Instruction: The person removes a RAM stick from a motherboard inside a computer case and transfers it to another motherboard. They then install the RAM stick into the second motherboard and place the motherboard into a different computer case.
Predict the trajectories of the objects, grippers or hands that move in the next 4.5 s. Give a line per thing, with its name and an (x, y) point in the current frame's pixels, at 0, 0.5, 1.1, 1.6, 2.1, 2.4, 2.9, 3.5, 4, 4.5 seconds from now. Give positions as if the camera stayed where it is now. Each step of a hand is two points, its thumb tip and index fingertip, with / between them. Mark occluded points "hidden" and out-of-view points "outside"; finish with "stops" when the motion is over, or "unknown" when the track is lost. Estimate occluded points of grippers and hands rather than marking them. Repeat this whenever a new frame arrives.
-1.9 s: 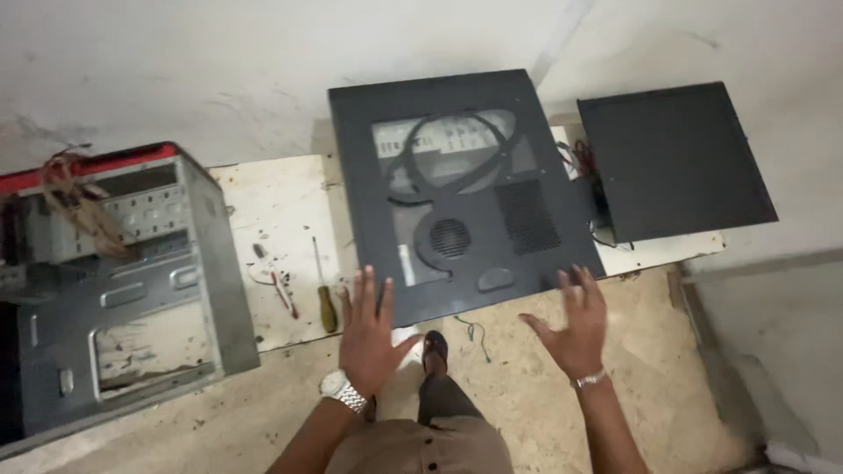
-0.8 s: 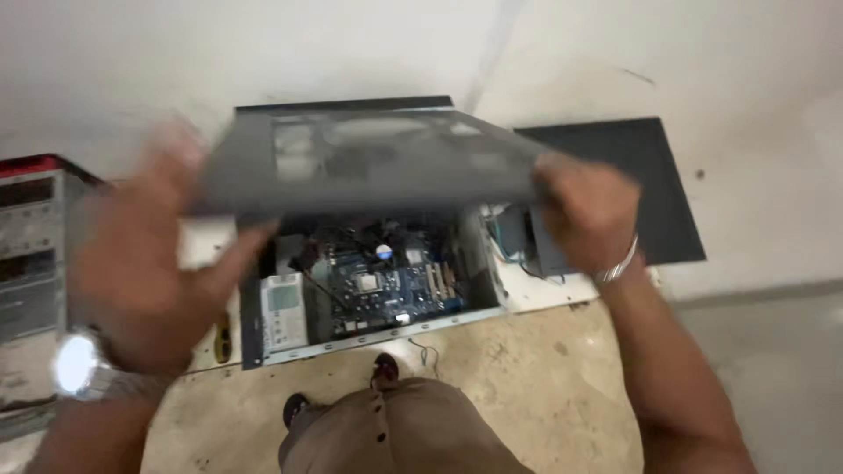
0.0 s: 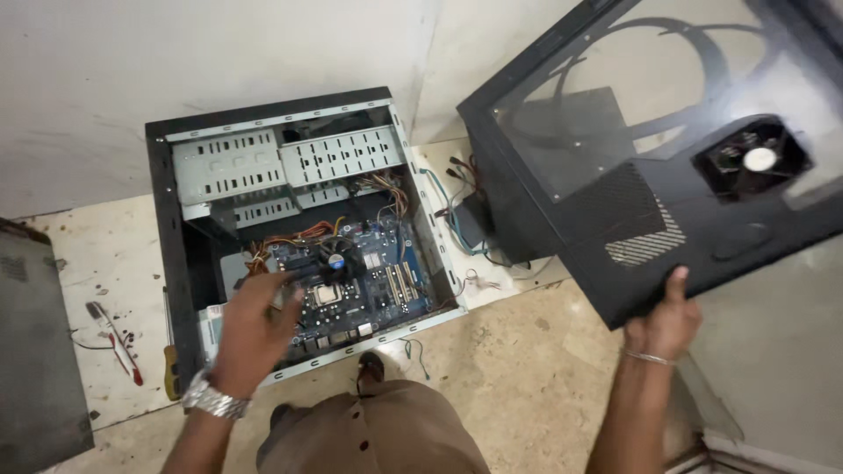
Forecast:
black windowed side panel with fan: (672, 145) (574, 163) (558, 184) (549, 186) (555, 179) (562, 172) stops
small white cable connector: (469, 276) (469, 276) (489, 257) (506, 241) (499, 231) (511, 243) (519, 254) (506, 241) (507, 234) (503, 240)
left hand: (300, 295)/(298, 276) (465, 298)/(448, 281) (476, 277)/(474, 268) (498, 252)/(492, 247) (480, 242)/(478, 232) (499, 265)/(491, 245) (500, 279)/(497, 279) (496, 247)/(499, 253) (496, 245)/(492, 270) (496, 258)/(483, 275)
right hand: (683, 266)/(668, 274) (594, 244)/(585, 254) (575, 257)/(563, 267) (533, 267)/(529, 273) (546, 279)/(545, 285) (564, 246)/(559, 242) (511, 260)/(511, 269) (492, 247)/(488, 253) (491, 237)/(500, 252) (486, 245)/(498, 256)

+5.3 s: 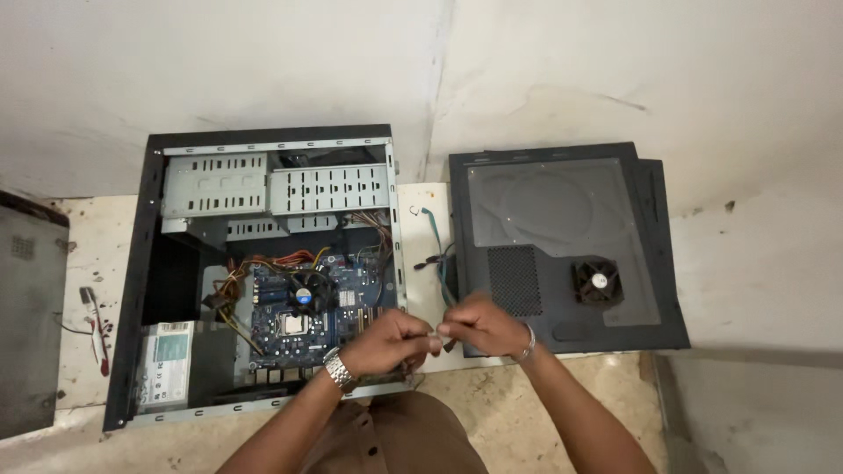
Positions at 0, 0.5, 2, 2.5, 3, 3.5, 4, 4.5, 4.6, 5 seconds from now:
small white cable connector: (436, 336) (436, 328) (434, 317) (445, 299) (440, 304) (442, 320) (439, 352) (434, 352) stops
left hand: (441, 340)/(427, 360) (428, 315)/(423, 339) (438, 316)/(423, 344) (443, 291)/(439, 321) (436, 297)/(433, 329) (440, 325)/(432, 339) (440, 348)/(424, 370) (437, 353)/(399, 365) (437, 353)/(401, 366) (446, 357)/(429, 373)
right hand: (436, 322)/(460, 340) (435, 340)/(431, 317) (438, 315)/(445, 335) (446, 297)/(445, 303) (440, 313)/(434, 288) (446, 331)/(434, 314) (439, 365)/(439, 348) (437, 363)/(439, 348) (440, 362)/(437, 345) (436, 369)/(445, 353)

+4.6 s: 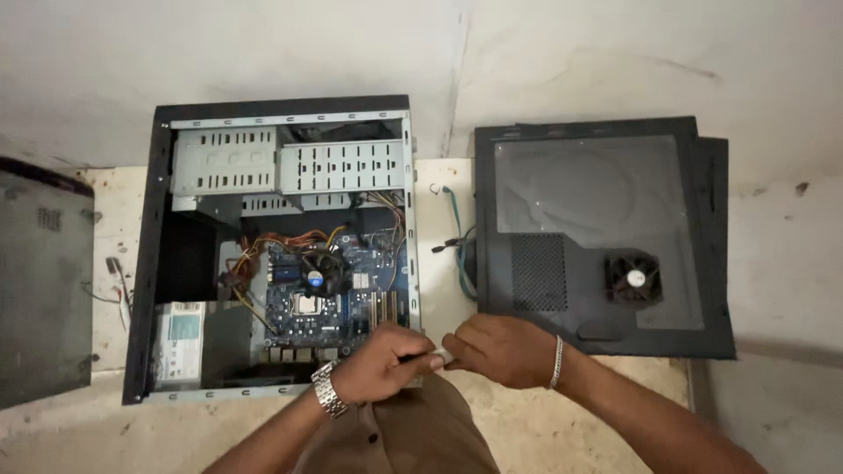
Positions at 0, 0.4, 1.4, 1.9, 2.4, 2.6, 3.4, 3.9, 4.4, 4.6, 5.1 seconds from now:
small white cable connector: (443, 355) (439, 352) (437, 342) (439, 334) (448, 331) (446, 353) (372, 371) (228, 405) (78, 441) (25, 468) outside
left hand: (444, 358)/(404, 368) (454, 360)/(435, 376) (447, 344)/(409, 356) (447, 332)/(418, 354) (447, 326)/(419, 348) (448, 351)/(423, 367) (374, 383)/(389, 373) (348, 358)/(356, 338) (96, 397)/(107, 405) (30, 433)/(52, 419) (60, 458)/(71, 454)
right hand: (447, 366)/(445, 347) (444, 369)/(455, 353) (433, 363)/(460, 344) (439, 354)/(456, 338) (437, 344)/(465, 333) (443, 370)/(466, 349) (456, 305)/(449, 293) (440, 308)/(433, 301) (350, 329)/(349, 309) (336, 306)/(316, 263) (311, 309)/(304, 254)

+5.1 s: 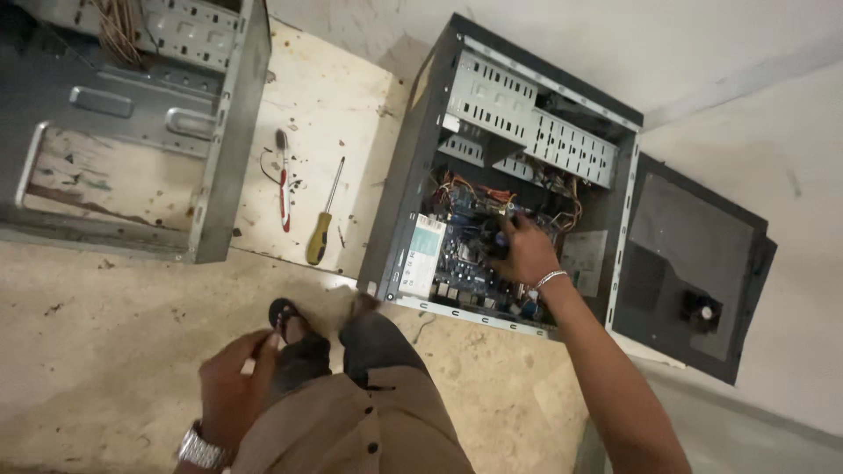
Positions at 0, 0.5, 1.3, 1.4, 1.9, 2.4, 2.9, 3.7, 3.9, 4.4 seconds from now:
small white cable connector: (249, 366) (313, 315) hidden hidden hidden hidden hidden hidden hidden hidden
black CPU cooler with blue label: (495, 237) (466, 252) (472, 256) stops
left hand: (273, 339)/(274, 337) (337, 294)/(336, 285) (478, 233)/(478, 237) (465, 218)/(460, 229) (464, 188)/(454, 199) (460, 194)/(450, 199) (462, 196)/(454, 202) (454, 190)/(448, 197) (462, 195)/(455, 200) (475, 214)/(466, 219)
right hand: (488, 264)/(498, 213) (471, 279)/(468, 233) (509, 240)/(505, 236) (506, 234)/(504, 232) (506, 232)/(504, 231) (507, 232)/(508, 229) (502, 231)/(499, 228) (510, 237)/(507, 233) (507, 242)/(503, 239) (507, 245)/(505, 239)

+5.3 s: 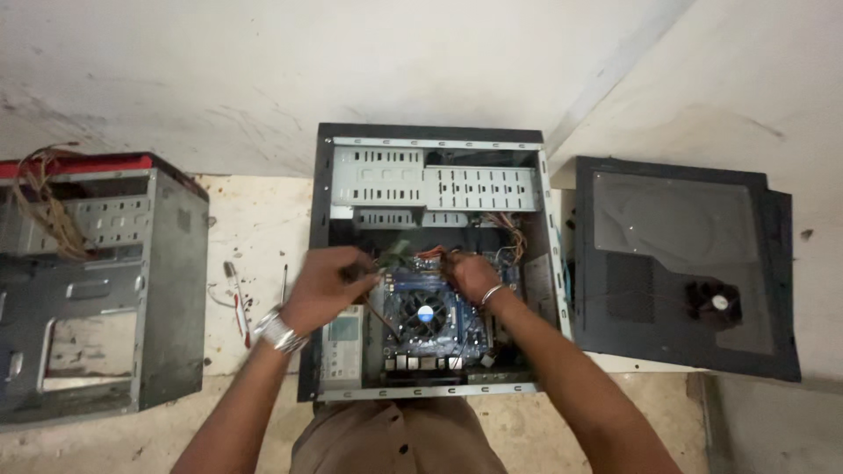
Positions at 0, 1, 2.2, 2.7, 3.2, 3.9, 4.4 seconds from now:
green RAM stick: (387, 258) (191, 375) outside outside outside outside outside
green RAM stick: hidden (278, 328) (5, 268) (29, 313) outside (34, 321) (72, 331)
left hand: (376, 276)/(374, 270) (205, 404)/(201, 406) outside outside outside outside outside
right hand: (445, 274)/(443, 271) (306, 356)/(307, 360) (16, 302)/(34, 295) outside/(49, 305) outside (3, 331)/(14, 327) (43, 337)/(52, 336)

